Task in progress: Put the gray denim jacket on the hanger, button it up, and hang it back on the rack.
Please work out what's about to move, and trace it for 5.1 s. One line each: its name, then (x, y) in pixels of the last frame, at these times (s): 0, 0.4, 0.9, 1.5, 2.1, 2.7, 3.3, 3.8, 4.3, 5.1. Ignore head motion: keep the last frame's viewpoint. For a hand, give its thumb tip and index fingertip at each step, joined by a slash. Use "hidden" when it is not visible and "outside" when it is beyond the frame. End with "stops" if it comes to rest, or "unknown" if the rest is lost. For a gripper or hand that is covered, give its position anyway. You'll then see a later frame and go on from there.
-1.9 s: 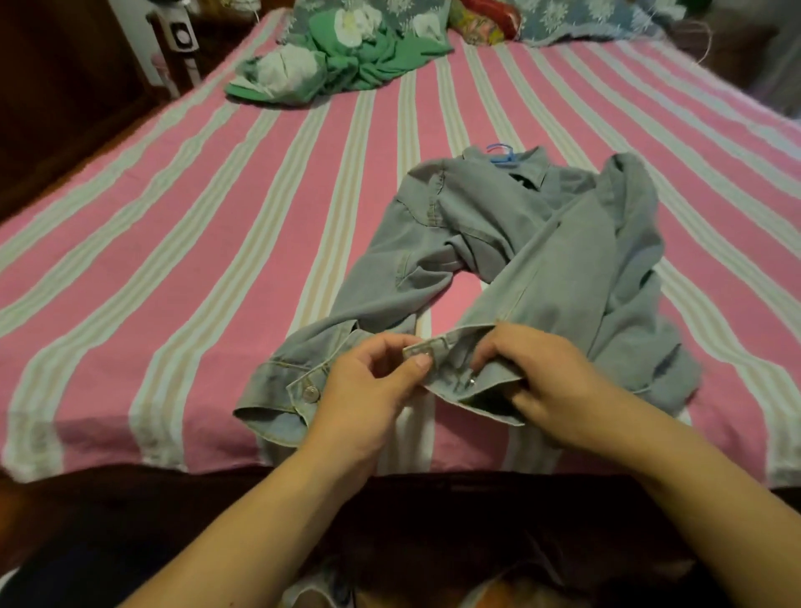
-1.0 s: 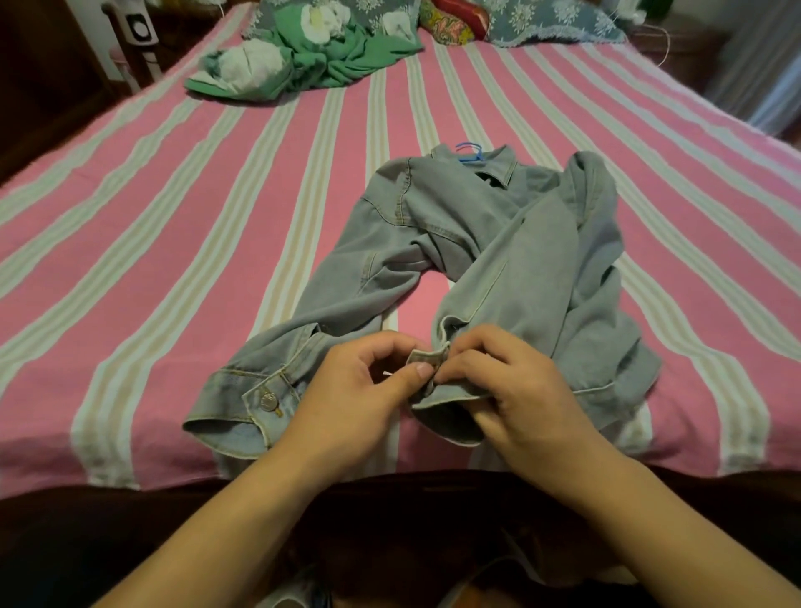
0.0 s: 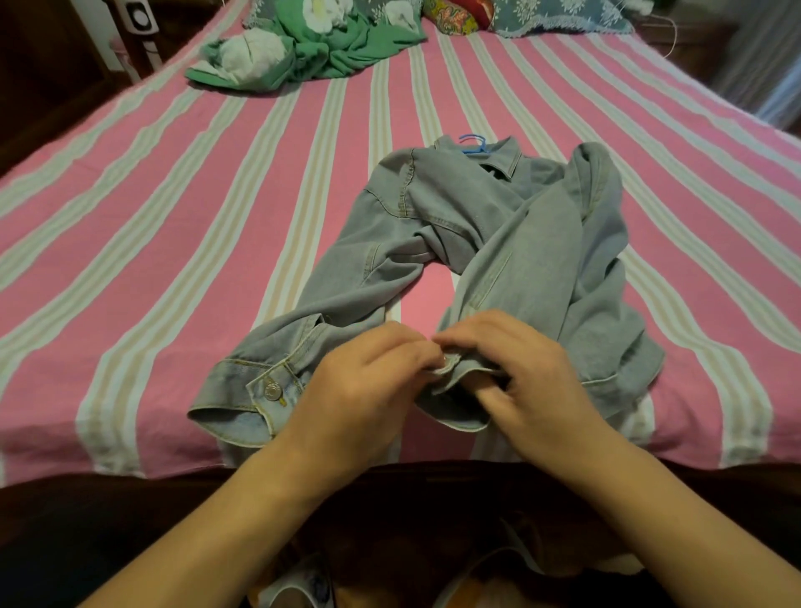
gray denim jacket: (493, 248) (495, 249) (498, 247) (580, 237) (617, 253) (500, 318) (517, 200) hidden hidden hidden
blue clothes hanger: (474, 148) (474, 148) (474, 148) (474, 148) (474, 148) (474, 148) (496, 66) hidden hidden hidden
left hand: (433, 358)/(435, 357) (429, 363)/(437, 356) (447, 360)/(464, 348) (547, 320)/(513, 282) (438, 135)/(369, 229) (425, 223)/(413, 201) (409, 158)/(411, 155) unknown
right hand: (464, 367)/(433, 337) (472, 369)/(435, 345) (483, 351)/(457, 329) outside outside (599, 211)/(574, 215) (598, 73)/(606, 98) unknown

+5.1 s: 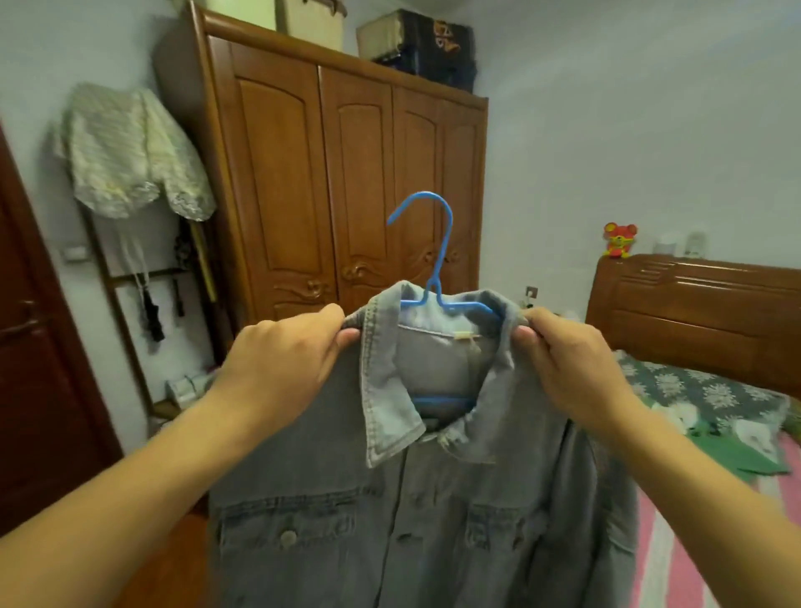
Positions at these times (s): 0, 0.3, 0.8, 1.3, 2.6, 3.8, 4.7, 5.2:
gray denim jacket: (419, 489) (341, 548) outside outside hidden hidden hidden hidden
blue clothes hanger: (434, 295) (298, 377) (172, 472) outside hidden hidden hidden hidden
left hand: (352, 330)/(323, 344) (182, 491)/(165, 513) outside outside unknown
right hand: (516, 324)/(520, 344) (432, 360)/(443, 383) (320, 364)/(343, 376) (146, 428)/(167, 464) unknown

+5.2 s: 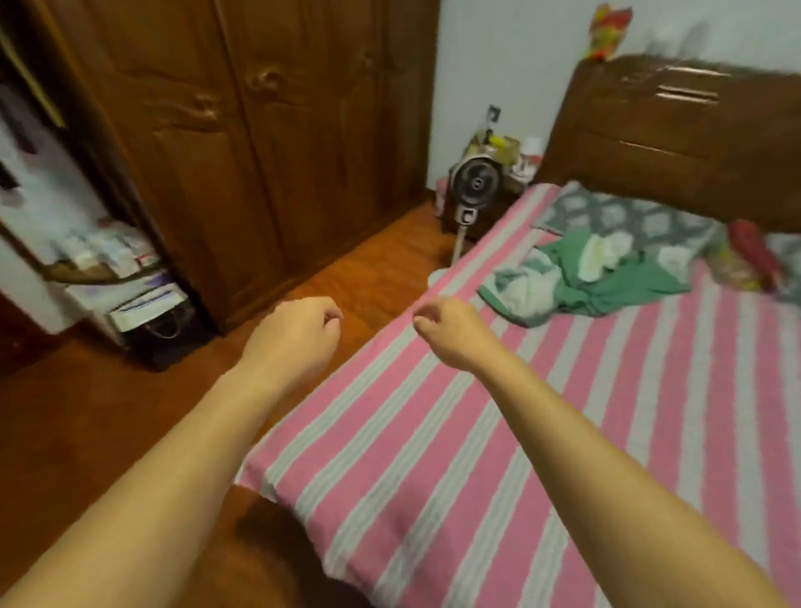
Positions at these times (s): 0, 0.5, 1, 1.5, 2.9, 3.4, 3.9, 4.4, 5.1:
left hand: (336, 313)/(347, 321) outside unknown
right hand: (417, 316)/(414, 322) outside unknown

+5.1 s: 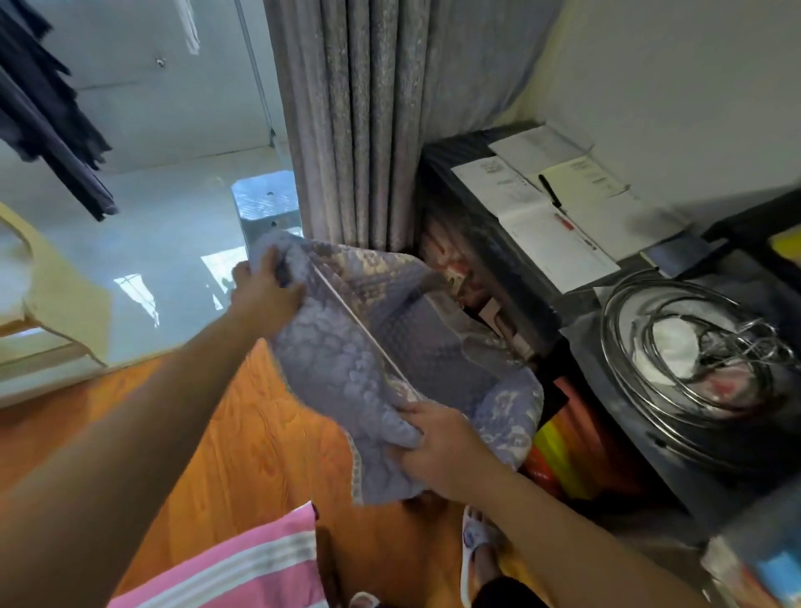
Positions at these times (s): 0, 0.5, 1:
black office chair: (400, 407) (393, 361) (395, 354)
lavender quilted cover: (388, 357) (367, 279) (366, 268)
left hand: (301, 280)/(274, 253) (331, 280)/(315, 256) (330, 281)/(327, 260)
right hand: (390, 443)/(382, 425) (348, 334)/(349, 339) (357, 321)/(370, 313)

